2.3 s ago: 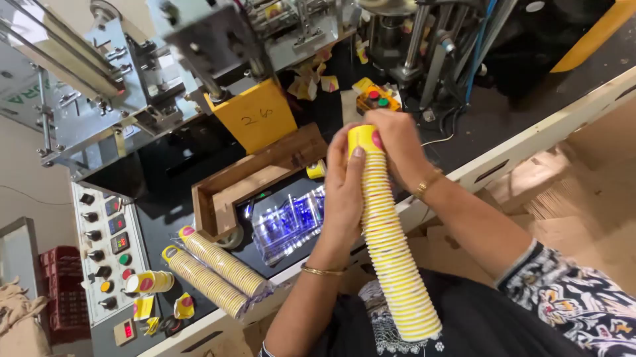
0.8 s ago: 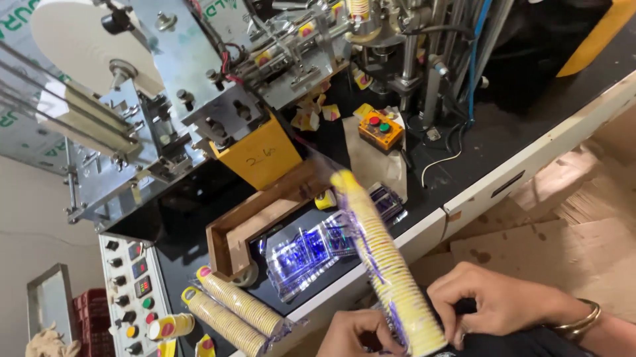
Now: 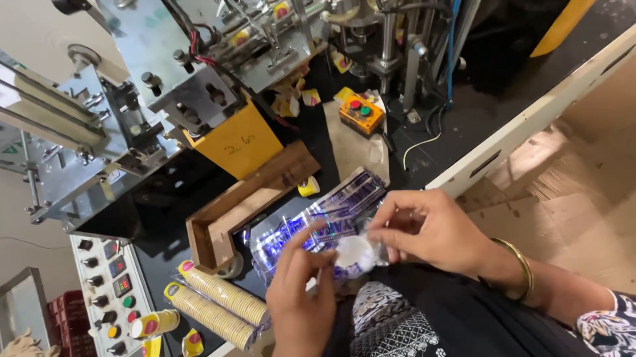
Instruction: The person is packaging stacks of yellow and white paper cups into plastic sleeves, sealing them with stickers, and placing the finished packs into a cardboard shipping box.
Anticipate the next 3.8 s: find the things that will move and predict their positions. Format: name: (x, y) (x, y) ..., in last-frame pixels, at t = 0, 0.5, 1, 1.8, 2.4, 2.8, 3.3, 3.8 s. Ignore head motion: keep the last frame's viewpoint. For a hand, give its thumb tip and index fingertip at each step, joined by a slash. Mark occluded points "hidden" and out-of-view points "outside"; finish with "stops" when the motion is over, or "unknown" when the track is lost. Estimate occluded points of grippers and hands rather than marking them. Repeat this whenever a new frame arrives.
stack of yellow and white paper cups: (352, 258) (353, 277) hidden hidden hidden hidden (361, 323) outside
clear plastic sleeve with blue print: (350, 258) (355, 274) (358, 262) (401, 244) (405, 265) (399, 261) (358, 319) outside
left hand: (329, 258)/(321, 257) (334, 285)/(328, 275) (354, 271)/(364, 270) (392, 240)/(389, 233) (404, 276)/(399, 283) (394, 266)/(392, 263) (345, 329)/(323, 314) outside
right hand: (375, 245)/(372, 241) (380, 253)/(371, 253) (364, 311)/(359, 307) (404, 253)/(409, 243) (418, 268)/(418, 259) (413, 278)/(417, 264) (382, 315)/(383, 309) (358, 238)/(355, 240)

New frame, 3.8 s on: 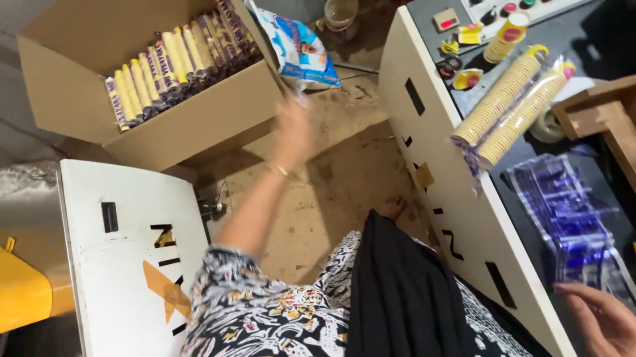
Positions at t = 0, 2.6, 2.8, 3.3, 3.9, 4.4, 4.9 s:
stack of yellow and white paper cups: hidden outside outside outside (633, 145) outside outside
left hand: (302, 109)/(301, 101) outside (632, 176)/outside (591, 140)/(623, 126) outside outside (576, 97)/(568, 82)
right hand: (572, 298)/(564, 291) outside outside (607, 229)/(635, 230) outside outside (581, 187)/(630, 186)

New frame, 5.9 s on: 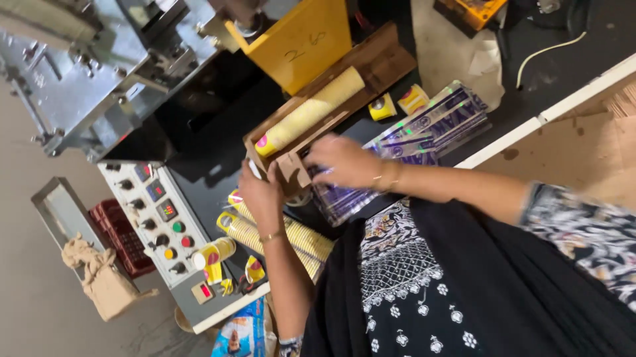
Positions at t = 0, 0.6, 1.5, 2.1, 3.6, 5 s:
stack of yellow and white paper cups: (309, 112) (309, 112) (303, 120) (306, 129) stops
clear plastic sleeve with blue print: hidden hidden hidden hidden (333, 192) (406, 187)
single yellow paper cup: (382, 107) (382, 75) (435, 62) hidden hidden hidden
single yellow paper cup: (412, 99) (412, 99) (412, 99) (380, 117) (392, 133) (392, 133)
left hand: (272, 159)/(250, 159) (340, 122)/(339, 116) (370, 93)/(355, 66) (377, 138)/(368, 113) (280, 214)/(276, 210) (290, 205)/(286, 194)
right hand: (320, 173)/(314, 157) (393, 81)/(392, 80) (442, 73)/(444, 68) (394, 120)/(394, 109) (396, 153)/(371, 141) (536, 115)/(529, 114)

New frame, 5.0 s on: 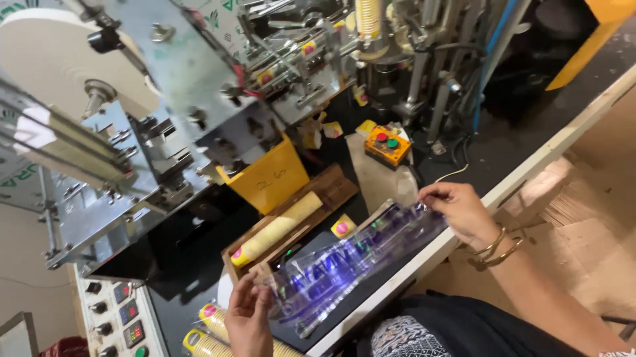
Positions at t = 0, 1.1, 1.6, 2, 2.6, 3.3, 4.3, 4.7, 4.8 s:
clear plastic sleeve with blue print: (353, 260) (427, 250) (420, 258) (417, 271) (453, 245) (454, 253) (452, 266) stops
left hand: (261, 288)/(258, 280) (326, 274)/(335, 280) (322, 293)/(323, 289) (330, 291)/(327, 291) (467, 254)/(451, 244) (447, 262)/(445, 261) (437, 262)/(432, 252) (437, 257)/(435, 253) (437, 258)/(435, 258)
right hand: (424, 198)/(420, 198) (493, 204)/(491, 207) (504, 221)/(494, 222) (492, 219)/(492, 223) (448, 241)/(453, 244) (450, 240)/(454, 242) (446, 251)/(442, 243) (441, 249)/(437, 245) (443, 247)/(440, 247)

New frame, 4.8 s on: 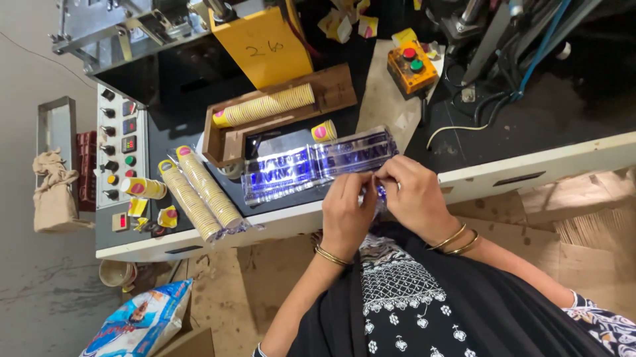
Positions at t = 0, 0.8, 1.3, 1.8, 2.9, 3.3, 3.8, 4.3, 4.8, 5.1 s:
stack of yellow and white paper cups: (263, 106) (263, 106) (263, 106) (263, 106) (263, 106) (263, 106) (263, 106) (275, 114) (215, 131) (229, 159)
clear plastic sleeve with blue print: (381, 193) (344, 170) (335, 185) (335, 186) (320, 182) (387, 168) (356, 170) (355, 173) (286, 178) (322, 146)
left hand: (372, 180)/(367, 179) (340, 170)/(326, 141) (326, 190)/(321, 139) (323, 183)/(316, 138) (302, 167)/(301, 170) (350, 216)/(349, 188) (244, 138)/(240, 124) (246, 128)/(244, 122) (213, 111)/(220, 92) (224, 86)/(242, 73)
right hand: (385, 175)/(382, 173) (350, 164)/(351, 139) (338, 166)/(334, 157) (332, 173)/(334, 165) (356, 197)/(350, 200) (415, 122)/(412, 120) (325, 113)/(328, 116) (332, 115)/(334, 119) (285, 170)/(289, 172) (334, 110)/(326, 114)

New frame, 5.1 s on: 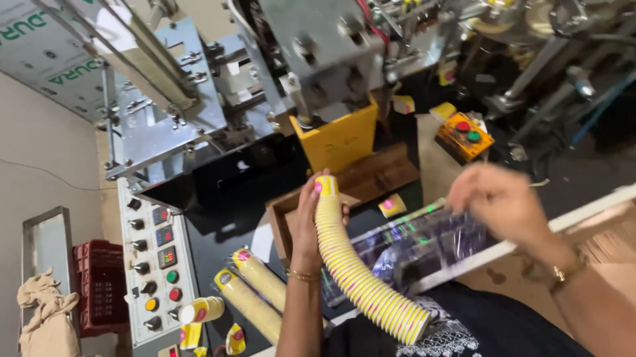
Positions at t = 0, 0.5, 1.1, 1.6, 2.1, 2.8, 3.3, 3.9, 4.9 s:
stack of yellow and white paper cups: (353, 273) (453, 276) (548, 272) (549, 262) (586, 304) outside outside (542, 308) (607, 283)
clear plastic sleeve with blue print: (462, 243) (452, 156) (441, 163) (491, 213) (542, 305) (563, 270) (581, 278) (493, 291) (547, 269)
left hand: (316, 190)/(323, 170) (425, 174)/(424, 149) (461, 195)/(448, 175) (505, 315)/(488, 312) (521, 273)/(512, 268) (563, 236)/(556, 228) (577, 258)/(583, 255) (462, 281)/(445, 292) (532, 272)/(540, 262)
right hand: (462, 204)/(460, 210) (443, 125)/(463, 122) (513, 193)/(537, 196) (566, 324)/(582, 324) (537, 270)/(552, 269) (564, 233)/(562, 229) (584, 235)/(591, 230) (534, 251)/(543, 250) (531, 284)/(541, 262)

